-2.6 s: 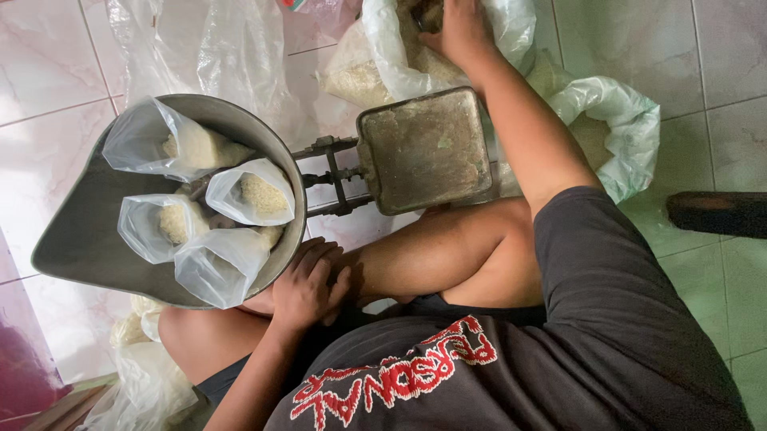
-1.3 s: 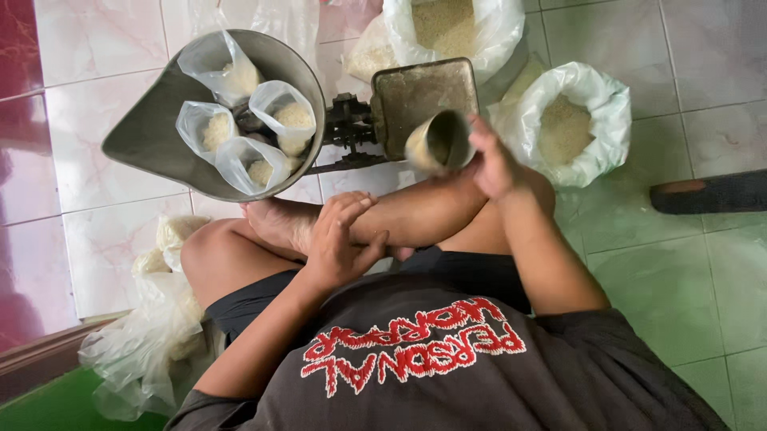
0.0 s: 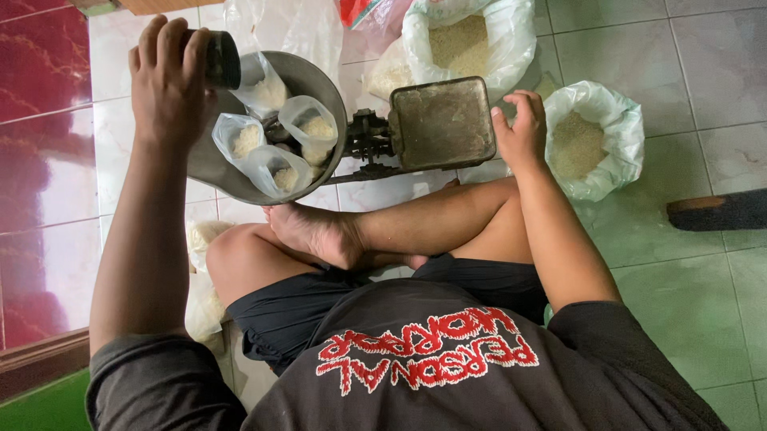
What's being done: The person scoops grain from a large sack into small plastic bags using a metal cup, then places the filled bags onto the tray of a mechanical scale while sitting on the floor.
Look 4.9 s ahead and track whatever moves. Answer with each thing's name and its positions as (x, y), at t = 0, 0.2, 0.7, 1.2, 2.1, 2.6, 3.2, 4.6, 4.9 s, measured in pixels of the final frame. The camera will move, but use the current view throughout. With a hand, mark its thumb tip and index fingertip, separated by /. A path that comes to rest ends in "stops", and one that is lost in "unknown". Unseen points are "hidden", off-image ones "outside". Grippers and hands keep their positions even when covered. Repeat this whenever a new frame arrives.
metal cup: (212, 60) (215, 57) (218, 54) (274, 89) (348, 125) (478, 136) (497, 120) hidden (554, 31)
left hand: (198, 78)/(203, 33) (195, 59)/(216, 30) (205, 82)/(187, 20) (271, 119)/(257, 60) (323, 148)/(336, 90) (327, 156)/(334, 142) (279, 133)/(288, 145) (394, 239)/(386, 224) (390, 236)/(380, 223)
right hand: (498, 110)/(506, 99) (500, 111)/(506, 100) (501, 110)/(509, 101) (498, 111)/(505, 103) (474, 131)/(479, 113) (500, 133)/(485, 132) (524, 117)/(502, 113) unknown

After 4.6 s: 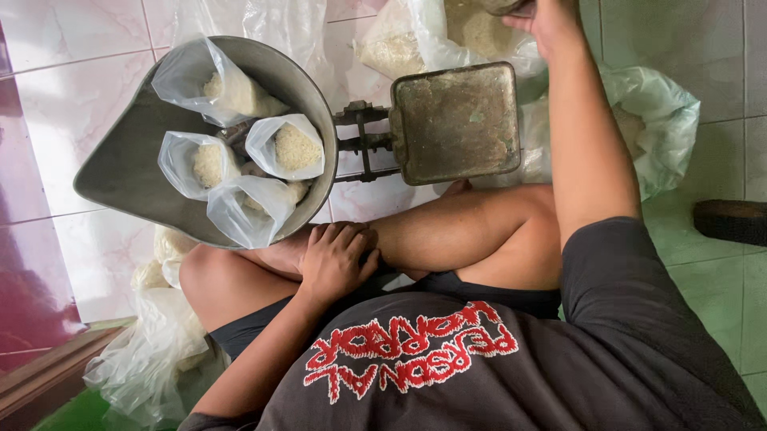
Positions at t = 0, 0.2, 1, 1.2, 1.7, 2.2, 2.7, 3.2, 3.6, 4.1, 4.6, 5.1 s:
metal cup: hidden (515, 21) (342, 233) (216, 194) (144, 147) (160, 144) (213, 173) (403, 231) (551, 121) (534, 109) (547, 125) (568, 108)
left hand: (378, 250)/(368, 236) (373, 247)/(361, 234) (361, 258)/(314, 205) (253, 220)/(171, 196) (134, 173)/(111, 135) (136, 142)/(150, 124) (225, 187)/(170, 158) (410, 241)/(387, 205) (350, 240)/(338, 223) stops

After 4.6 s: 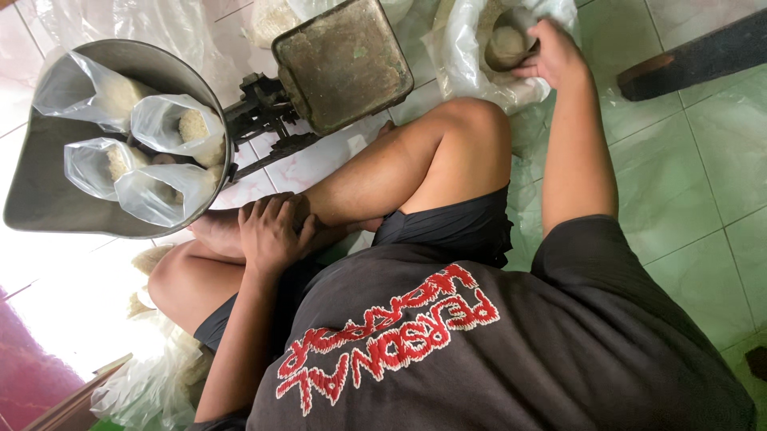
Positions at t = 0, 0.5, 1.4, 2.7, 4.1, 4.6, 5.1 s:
metal cup: (511, 42) (529, 14) (548, 11) (520, 38) (101, 210) (101, 211) (112, 206)
left hand: (313, 216)/(298, 201) (313, 214)/(299, 200) (315, 214)/(300, 200) (313, 214)/(299, 199) (108, 232)/(65, 198) (91, 218)/(87, 188) (106, 211)/(105, 184)
right hand: (530, 28)/(522, 24) (517, 32)/outside (527, 30)/outside (547, 28)/(520, 27) (364, 68)/(357, 54) stops

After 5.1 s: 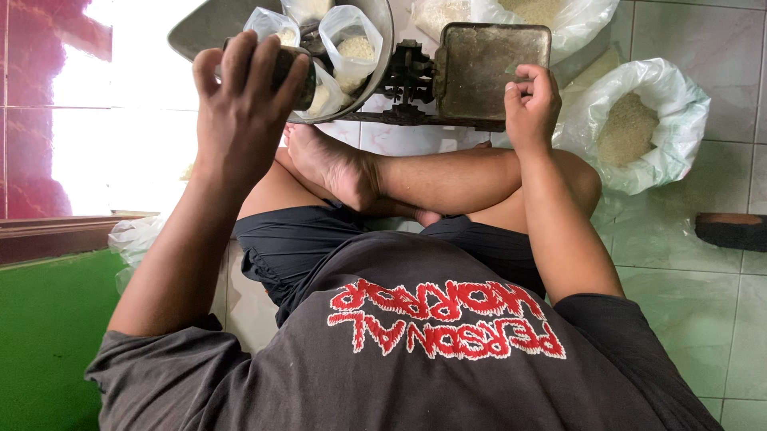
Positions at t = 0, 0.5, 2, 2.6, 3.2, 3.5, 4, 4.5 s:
metal cup: (286, 79) (388, 137) outside outside (432, 154) (341, 36) (343, 17) (370, 37)
left hand: (276, 80)/(299, 57) (371, 165)/(375, 109) (399, 162)/(392, 145) (402, 169)/(389, 152) (441, 185)/(419, 102) (328, 60)/outside (325, 21)/outside (353, 73)/(365, 4)
right hand: (514, 86)/(519, 70) (504, 123)/(483, 100) (518, 18)/outside outside (468, 143)/(440, 130) (513, 104)/(513, 94) (517, 93)/(515, 87) (508, 102)/(504, 98)

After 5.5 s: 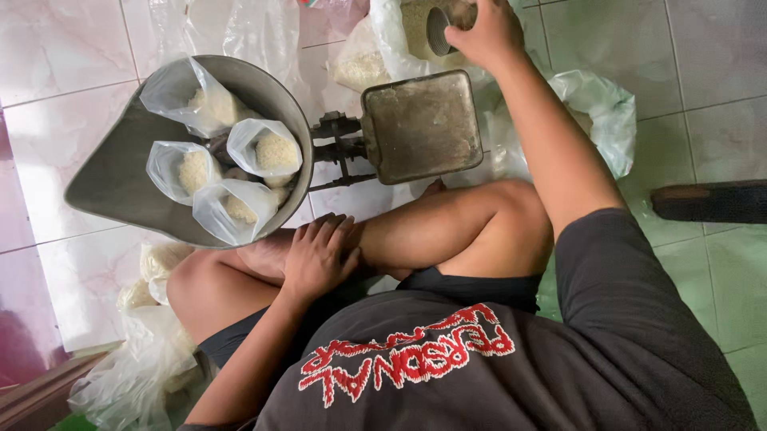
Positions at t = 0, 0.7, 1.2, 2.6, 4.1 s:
metal cup: (449, 29) (421, 34) (465, 13) (482, 4) (447, 127)
left hand: (358, 252)/(352, 220) (357, 242)/(352, 228) (356, 246)/(353, 230) (353, 246)/(349, 233) (355, 253)/(344, 244)
right hand: (449, 32)/(468, 6) (420, 52)/(420, 24) (471, 23)/(482, 1) (469, 19)/outside (465, 102)/(442, 100)

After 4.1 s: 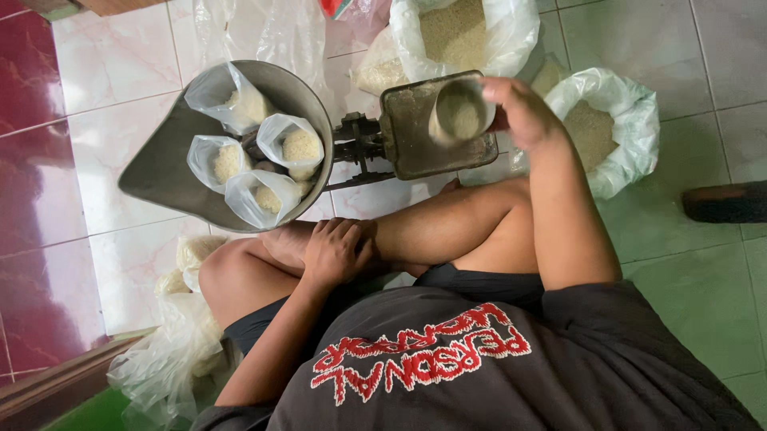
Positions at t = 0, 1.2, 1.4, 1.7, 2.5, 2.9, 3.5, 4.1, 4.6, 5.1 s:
metal cup: (460, 113) (146, 166) (165, 163) (168, 163) (170, 169) (171, 171) (173, 168) (167, 162) (190, 204) (206, 228)
left hand: (372, 239)/(361, 230) (162, 191)/(104, 166) (166, 193)/(128, 152) (166, 183)/(122, 147) (152, 177)/(139, 155) (150, 178)/(144, 156) (152, 175)/(143, 154) (173, 181)/(123, 152) (193, 225)/(141, 203) (184, 232)/(183, 212)
right hand: (477, 86)/(456, 88) (526, 199)/(536, 180) (528, 200)/(536, 181) (529, 198)/(534, 181) stops

